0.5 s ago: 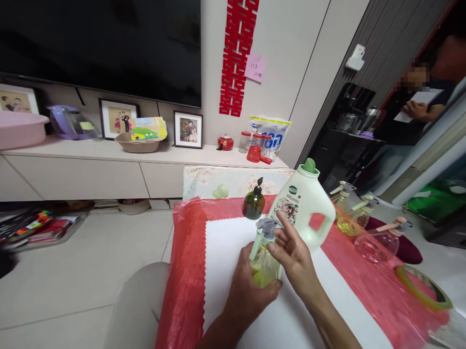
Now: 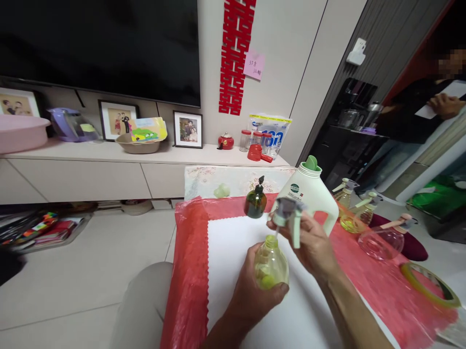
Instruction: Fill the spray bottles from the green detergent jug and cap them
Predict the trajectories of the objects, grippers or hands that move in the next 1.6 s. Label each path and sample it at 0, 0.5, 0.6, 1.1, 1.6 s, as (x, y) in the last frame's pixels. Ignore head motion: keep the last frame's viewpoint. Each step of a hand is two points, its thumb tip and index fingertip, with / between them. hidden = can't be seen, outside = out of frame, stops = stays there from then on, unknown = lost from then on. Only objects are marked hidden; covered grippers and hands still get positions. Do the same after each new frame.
yellow-green translucent spray bottle: (271, 265) (283, 283) (286, 287) (276, 272) hidden
gray and pale green trigger spray head: (287, 211) (264, 201) (253, 222) (238, 242) (238, 242)
right hand: (288, 223)/(281, 212) (266, 207)/(262, 204) (254, 224)/(252, 221) (282, 230)/(277, 223) (318, 218)/(320, 212)

